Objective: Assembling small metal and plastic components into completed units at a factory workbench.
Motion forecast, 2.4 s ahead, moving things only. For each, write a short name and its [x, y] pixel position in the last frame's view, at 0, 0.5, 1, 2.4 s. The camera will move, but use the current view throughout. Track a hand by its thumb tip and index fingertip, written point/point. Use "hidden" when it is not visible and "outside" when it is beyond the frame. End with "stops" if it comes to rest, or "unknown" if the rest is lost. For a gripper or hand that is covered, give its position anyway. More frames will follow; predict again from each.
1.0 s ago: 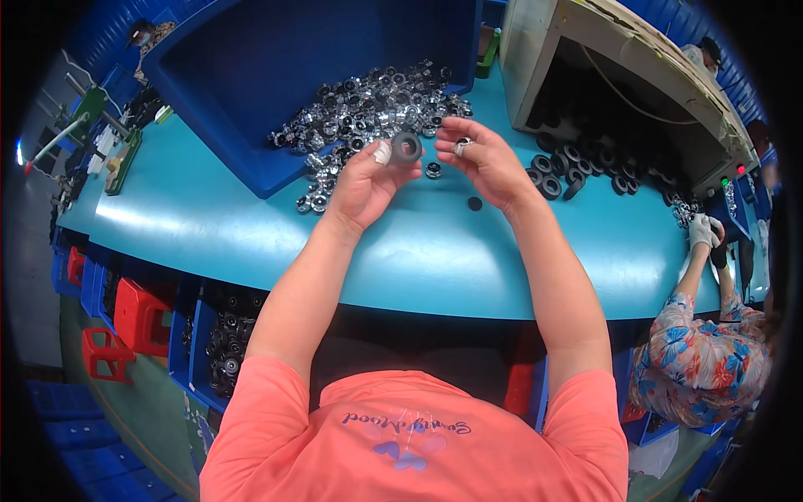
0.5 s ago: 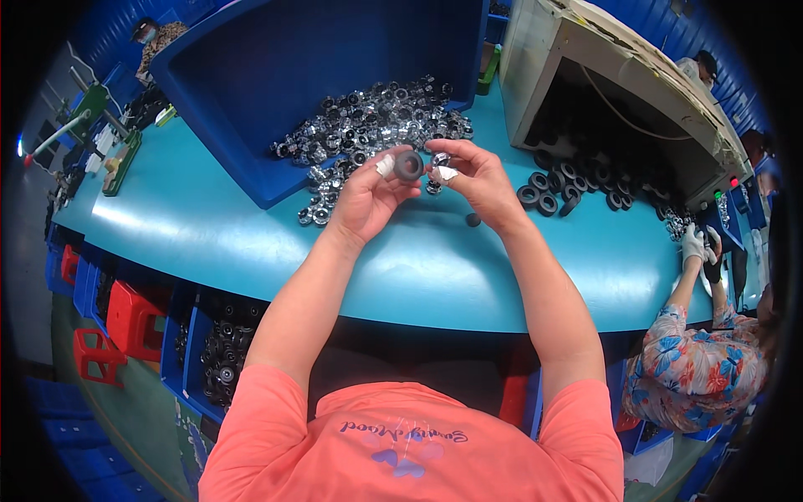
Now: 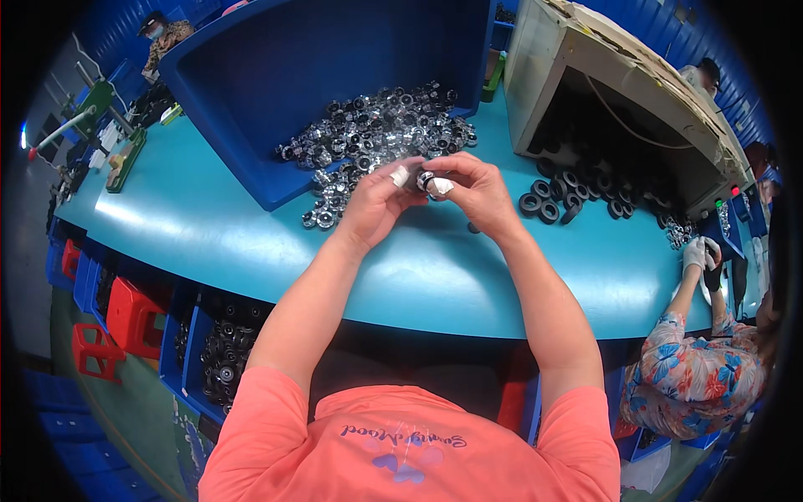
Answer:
left hand: [399, 168]/[419, 160] [429, 185]/[429, 166] [422, 180]/[429, 165] [392, 192]/[400, 191]
right hand: [432, 185]/[425, 169] [433, 189]/[432, 172] [426, 185]/[423, 174] [403, 204]/[397, 196]

